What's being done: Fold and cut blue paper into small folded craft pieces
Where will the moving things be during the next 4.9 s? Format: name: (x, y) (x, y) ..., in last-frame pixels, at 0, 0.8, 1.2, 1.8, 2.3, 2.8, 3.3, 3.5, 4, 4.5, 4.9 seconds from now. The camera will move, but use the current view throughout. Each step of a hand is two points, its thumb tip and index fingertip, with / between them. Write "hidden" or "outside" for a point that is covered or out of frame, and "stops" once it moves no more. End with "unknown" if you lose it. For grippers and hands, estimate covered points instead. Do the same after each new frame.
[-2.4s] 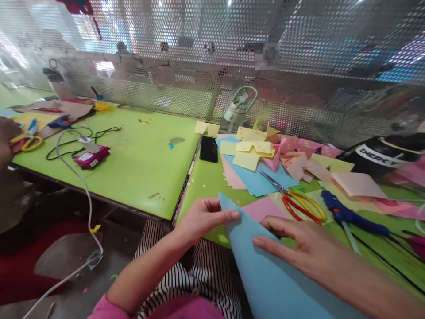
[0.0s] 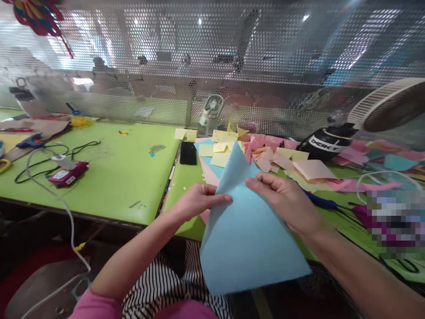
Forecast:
folded light blue paper sheet: (247, 235) (280, 247) (268, 195) (251, 194) (232, 168) (215, 208) (220, 202) (220, 201) (217, 208) (220, 225) (222, 225)
left hand: (234, 197)/(228, 205) (230, 233)/(222, 243) (216, 204)/(215, 181) (205, 155)/(202, 153) (203, 172)/(207, 176) (186, 225)/(190, 227) (190, 224)/(185, 199) (190, 225)/(186, 199) (189, 225)/(185, 199) (196, 229)/(189, 200) (210, 231)/(203, 200)
right hand: (244, 181)/(251, 192) (269, 165)/(273, 174) (281, 148)/(282, 155) (276, 164)/(274, 167) (225, 211)/(225, 193) (218, 217)/(217, 207) (189, 224)/(184, 199) (191, 220)/(186, 194) (220, 198)/(214, 177) (224, 213)/(219, 192) (225, 191)/(222, 179)

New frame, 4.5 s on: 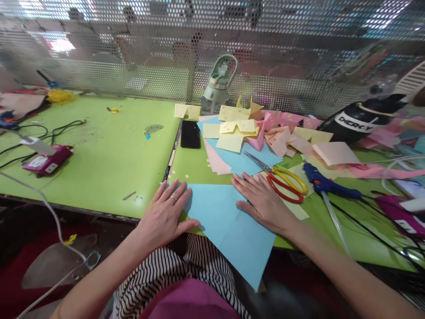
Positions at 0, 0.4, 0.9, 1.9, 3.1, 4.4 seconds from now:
folded light blue paper sheet: (229, 220) (232, 219) (232, 219) (225, 217) (213, 122) (230, 150)
pink rectangular paper sheet: (243, 241) (243, 241) (243, 241) (243, 241) (253, 243) (382, 156)
left hand: (203, 225)/(193, 190) (218, 228)/(210, 191) (219, 230)/(210, 191) (201, 239)/(207, 221) (169, 128)/(163, 135) (190, 150)/(183, 158)
right hand: (234, 205)/(228, 180) (235, 180)/(231, 165) (244, 186)/(236, 173) (237, 218)/(232, 211) (243, 238)/(244, 208) (292, 174)/(268, 167)

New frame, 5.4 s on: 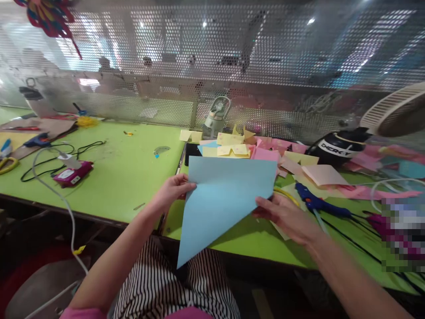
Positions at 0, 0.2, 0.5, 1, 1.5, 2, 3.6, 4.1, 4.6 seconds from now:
folded light blue paper sheet: (219, 195) (224, 189) (227, 178) (237, 170) (218, 207) (223, 206) (220, 245) (205, 246) (199, 223)
left hand: (199, 184)/(193, 184) (196, 180)/(196, 184) (217, 223)/(213, 223) (224, 223)/(220, 227) (213, 252)/(209, 257) (196, 259)/(193, 264) (178, 247)/(189, 235) (184, 240)/(193, 231) (185, 238)/(192, 231)
right hand: (251, 199)/(249, 199) (251, 195)/(251, 202) (252, 191)/(248, 195) (227, 212)/(223, 220) (269, 196)/(264, 211) (309, 190)/(284, 189) unknown

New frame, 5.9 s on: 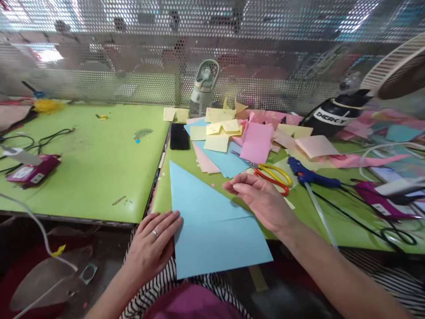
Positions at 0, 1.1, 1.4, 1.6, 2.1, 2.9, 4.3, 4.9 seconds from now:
folded light blue paper sheet: (209, 229) (241, 162) (207, 199) (198, 191) (189, 207) (208, 213) (224, 211) (226, 226)
left hand: (169, 234)/(183, 220) (148, 178)/(152, 172) (165, 186)/(172, 184) (169, 182)/(177, 180) (172, 177)/(172, 174) (195, 194)/(202, 188) (196, 213)/(210, 188) (187, 224)/(213, 201)
right hand: (233, 183)/(232, 183) (304, 181)/(283, 173) (263, 185)/(258, 191) (240, 186)/(237, 186) (231, 195)/(232, 194) (242, 199)/(230, 195) (241, 195)/(238, 191) (249, 203)/(238, 203)

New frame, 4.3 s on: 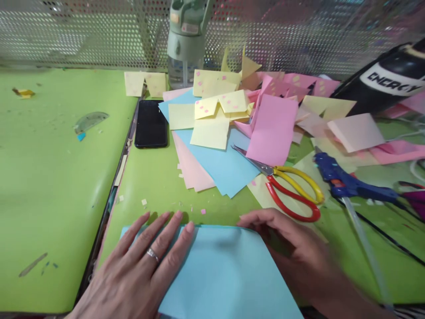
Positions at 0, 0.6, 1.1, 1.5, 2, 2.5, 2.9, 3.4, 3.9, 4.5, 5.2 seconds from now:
folded light blue paper sheet: (216, 275) outside outside outside outside outside outside outside outside outside outside
left hand: (169, 274)/(193, 229) (152, 299)/(195, 267) unknown
right hand: (245, 232)/(240, 223) (266, 279)/(241, 263) outside/(238, 301) outside outside unknown

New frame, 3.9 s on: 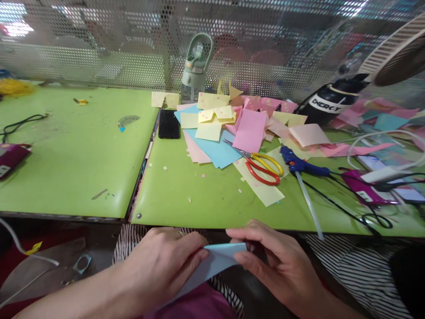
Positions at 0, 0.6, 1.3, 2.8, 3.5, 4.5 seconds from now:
folded light blue paper sheet: (209, 264) (209, 287) (208, 278) (209, 278) (215, 254) (212, 242)
left hand: (204, 248)/(201, 256) (216, 251)/(213, 246) (216, 249)/(208, 252) (215, 248)/(210, 258) (216, 253)/(210, 254) (176, 249)/(175, 235)
right hand: (234, 250)/(227, 233) (228, 249)/(223, 232) (227, 245)/(227, 250) (228, 248)/(226, 251) (225, 250)/(226, 253) unknown

